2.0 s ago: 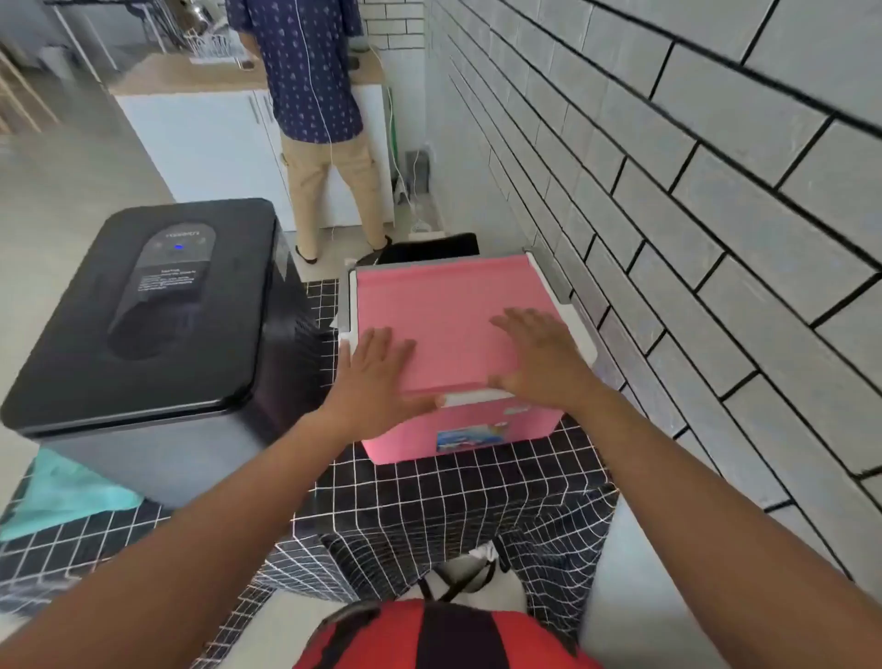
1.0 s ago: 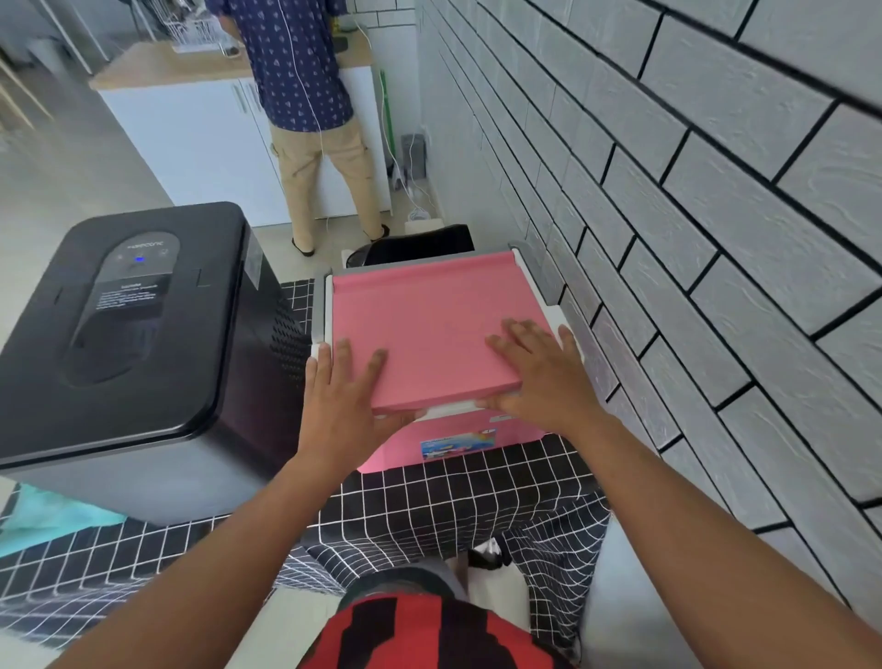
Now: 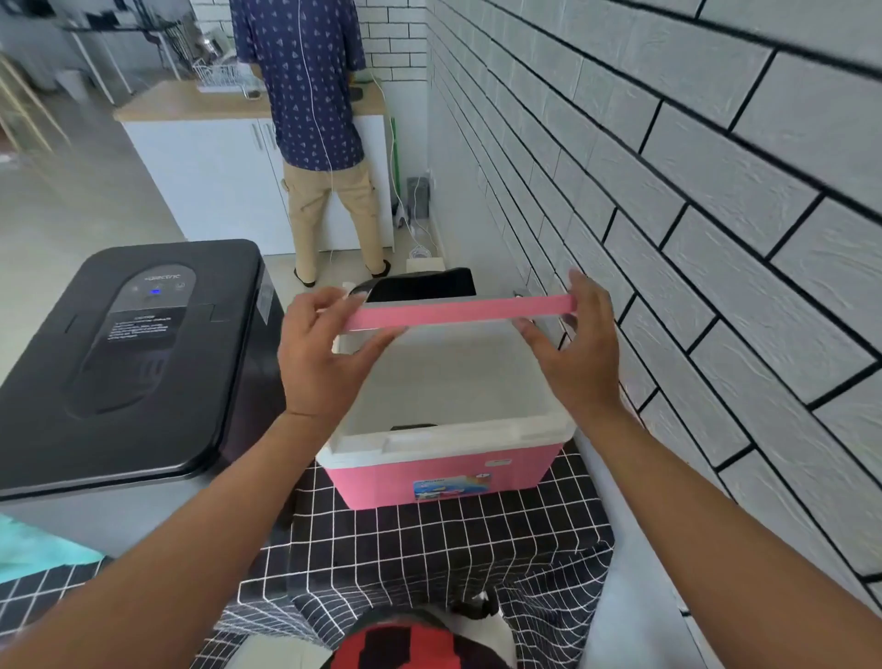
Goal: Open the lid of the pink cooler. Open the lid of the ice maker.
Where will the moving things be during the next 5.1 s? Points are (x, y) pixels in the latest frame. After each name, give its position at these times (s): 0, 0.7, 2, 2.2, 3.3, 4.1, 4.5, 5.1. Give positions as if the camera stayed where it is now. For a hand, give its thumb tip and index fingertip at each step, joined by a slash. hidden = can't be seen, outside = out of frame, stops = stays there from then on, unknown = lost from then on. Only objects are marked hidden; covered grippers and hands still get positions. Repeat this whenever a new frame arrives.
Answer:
pink cooler lid with white underside: (458, 312) (435, 249) (427, 273) stops
black ice maker lid with window: (131, 356) (131, 356) (131, 356) (131, 356) (124, 353) (121, 250) (139, 233) (132, 236)
left hand: (393, 324)/(356, 296) (410, 271)/(344, 218) (391, 294)/(374, 278) (376, 298)/(371, 313) (18, 478)/(27, 420) (28, 288)/outside (85, 295)/outside (135, 274)/(91, 235)
right hand: (522, 319)/(571, 271) (475, 266)/(547, 215) (463, 299)/(477, 276) (452, 320)/(461, 294) (148, 456)/(151, 402) (133, 303)/(196, 237) (154, 301)/(202, 237) (306, 336)/(307, 284)

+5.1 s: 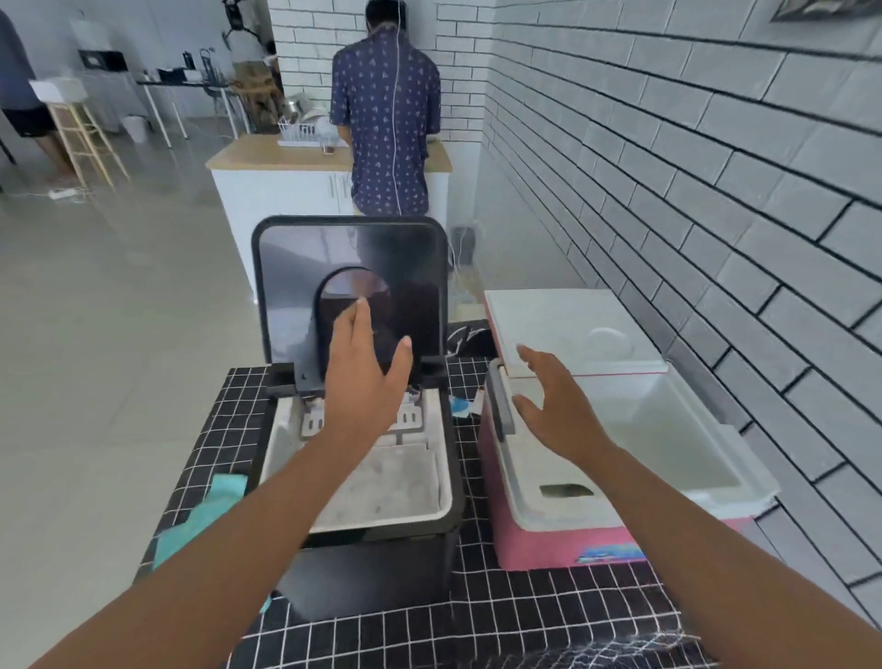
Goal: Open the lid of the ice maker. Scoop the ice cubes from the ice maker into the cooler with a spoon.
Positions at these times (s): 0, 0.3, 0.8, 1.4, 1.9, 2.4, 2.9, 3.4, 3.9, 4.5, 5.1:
metal ice scoop: (566, 490) (566, 490) (566, 490) (576, 515) (571, 487) (576, 435) (511, 389) (396, 447) (365, 487) (348, 486) (355, 464)
scoopful of ice cubes: hidden hidden hidden hidden hidden hidden hidden hidden hidden (342, 487) (343, 463)
left hand: (401, 336)/(358, 299) (559, 402)/(538, 371) (522, 460)/(509, 409) (526, 472)/(515, 423) (527, 473)/(516, 424) (525, 456)/(511, 409) (430, 431)/(452, 398) (283, 477)/(258, 431) (272, 477)/(264, 424) stops
right hand: (515, 396)/(519, 347) (595, 418)/(585, 394) (594, 455)/(586, 447) (617, 518)/(606, 507) (605, 484)/(609, 483) (610, 457)/(612, 447) (547, 414)/(573, 413) (446, 422)/(441, 426) (410, 473)/(411, 469) (376, 484)/(378, 471) (393, 465)/(396, 440)

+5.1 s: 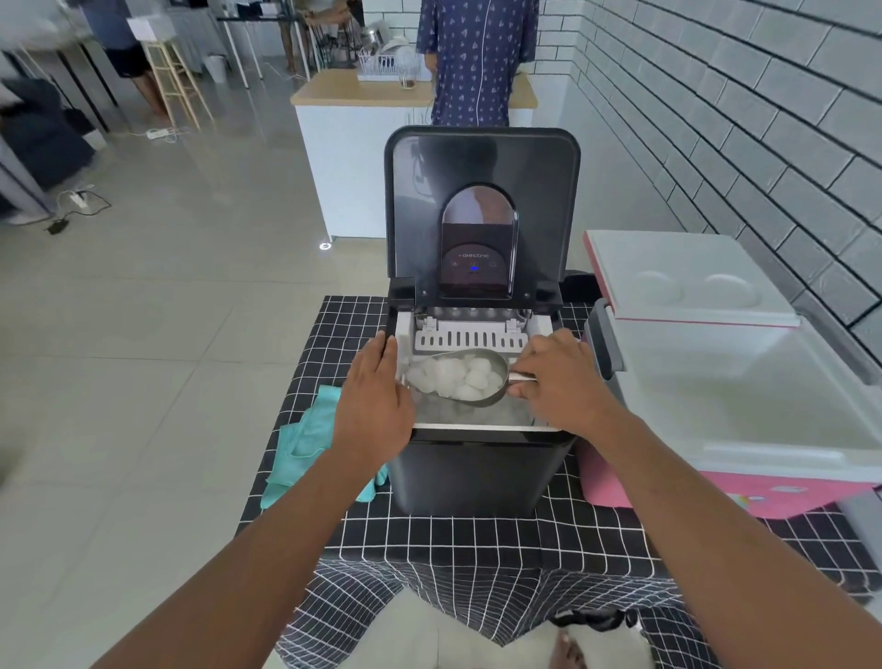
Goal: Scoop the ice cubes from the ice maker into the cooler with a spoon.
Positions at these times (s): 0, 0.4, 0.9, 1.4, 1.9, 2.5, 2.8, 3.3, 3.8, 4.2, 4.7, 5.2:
metal ice scoop: (466, 378) (483, 371) (619, 348) (732, 385) (733, 406) (716, 373) (645, 340) (522, 365) (490, 399) (473, 398) (472, 399) (464, 395)
scoopful of ice cubes: (455, 377) (472, 367) (607, 344) (723, 381) hidden hidden hidden hidden hidden hidden hidden hidden
left hand: (393, 382)/(387, 338) (393, 383)/(389, 338) (522, 325)/(519, 283) (651, 380)/(636, 349) (636, 386)/(621, 346) (647, 372)/(642, 322) (543, 352)/(540, 301) (393, 378)/(394, 332) (396, 374)/(394, 335) stops
right hand: (504, 382)/(504, 361) (524, 380)/(525, 359) (661, 370)/(691, 381) (770, 400)/(781, 411) (791, 412)/(783, 413) (761, 397)/(757, 397) (695, 363)/(703, 356) (571, 350)/(564, 354) (531, 383)/(526, 386) (511, 386)/(514, 385) (508, 389)/(502, 386) (495, 390)/(501, 385)

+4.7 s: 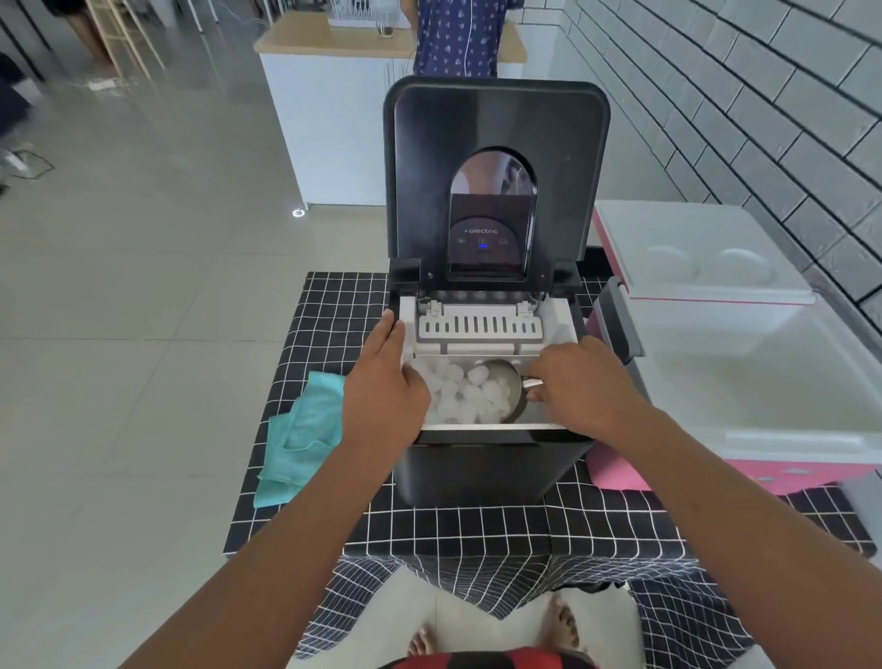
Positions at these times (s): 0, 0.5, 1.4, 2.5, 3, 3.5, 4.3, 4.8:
metal ice scoop: (485, 392) (476, 388) (498, 370) (735, 344) (737, 390) (735, 378) (596, 334) (508, 389)
scoopful of ice cubes: (469, 393) (465, 387) (485, 368) (721, 338) (721, 392) hidden hidden hidden
left hand: (403, 364)/(397, 319) (402, 365)/(395, 321) (403, 364)/(396, 321) (665, 322)/(657, 287) (646, 363)/(620, 314) (649, 361)/(620, 316) (426, 376)/(424, 335) (400, 375)/(410, 326)
right hand: (525, 381)/(517, 377) (511, 382)/(515, 375) (541, 383)/(543, 364) (785, 367)/(790, 380) (793, 397)/(783, 400) (792, 391)/(784, 395) (651, 345)/(646, 341) (547, 363)/(538, 368)

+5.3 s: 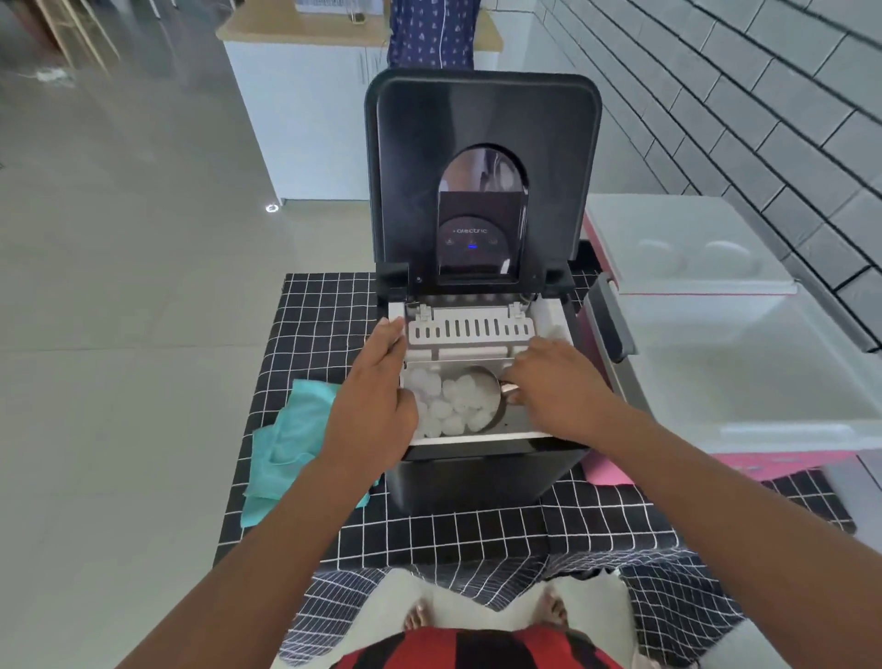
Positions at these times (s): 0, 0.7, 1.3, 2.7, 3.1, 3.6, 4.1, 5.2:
metal ice scoop: (469, 400) (473, 383) (521, 357) (760, 383) (752, 324) (568, 352) (493, 395) (477, 385)
scoopful of ice cubes: (455, 401) (462, 383) (510, 352) hidden hidden hidden hidden hidden
scoopful of ice cubes: hidden hidden hidden hidden hidden hidden (450, 404) (460, 380)
left hand: (396, 386)/(402, 328) (400, 382)/(404, 325) (402, 383)/(402, 328) (652, 374)/(641, 324) (641, 321)/(637, 293) (398, 387)/(406, 336) (394, 378)/(403, 333) (392, 369)/(400, 317)
right hand: (509, 389)/(509, 387) (519, 386)/(514, 378) (569, 372)/(567, 355) (819, 398)/(809, 402) (800, 355)/(804, 367) (635, 333)/(639, 346) (532, 376)/(528, 370) (521, 398)/(525, 392)

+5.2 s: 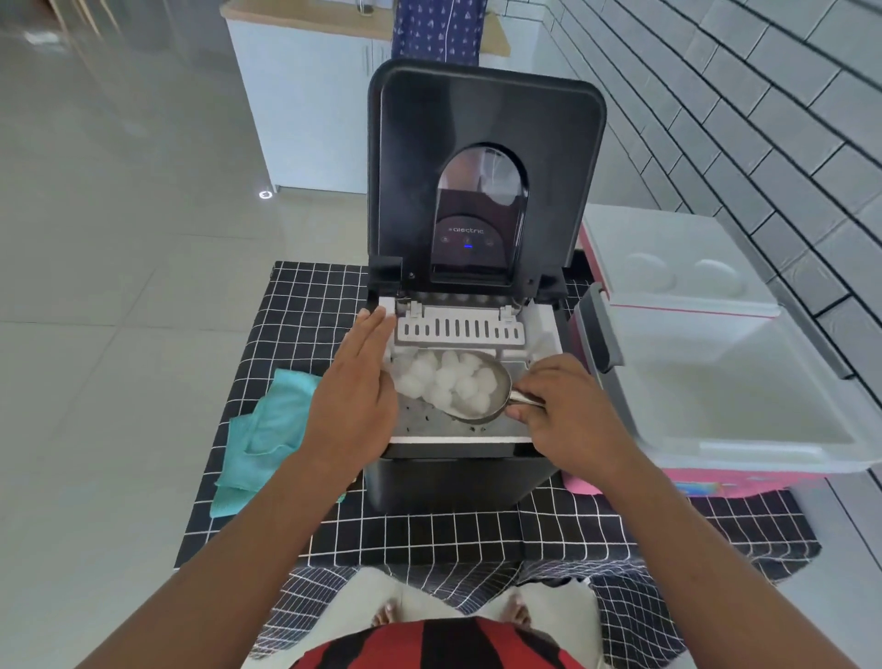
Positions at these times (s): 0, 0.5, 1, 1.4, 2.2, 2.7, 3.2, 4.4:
metal ice scoop: (463, 386) (513, 370) (678, 355) (754, 394) (720, 383) (725, 340) (530, 361) (441, 405)
scoopful of ice cubes: (446, 381) (502, 364) (668, 350) (743, 385) hidden hidden hidden hidden
left hand: (378, 364)/(390, 312) (386, 369)/(393, 316) (570, 340)/(575, 287) (653, 370)/(639, 331) (633, 375)/(623, 327) (618, 336)/(613, 287) (381, 371)/(363, 320) (384, 370)/(379, 319)
right hand: (506, 402)/(510, 397) (557, 395)/(556, 382) (722, 394)/(721, 390) (784, 413)/(793, 421) (762, 413)/(762, 418) (765, 377)/(774, 392) (597, 347)/(595, 350) (479, 414)/(477, 399)

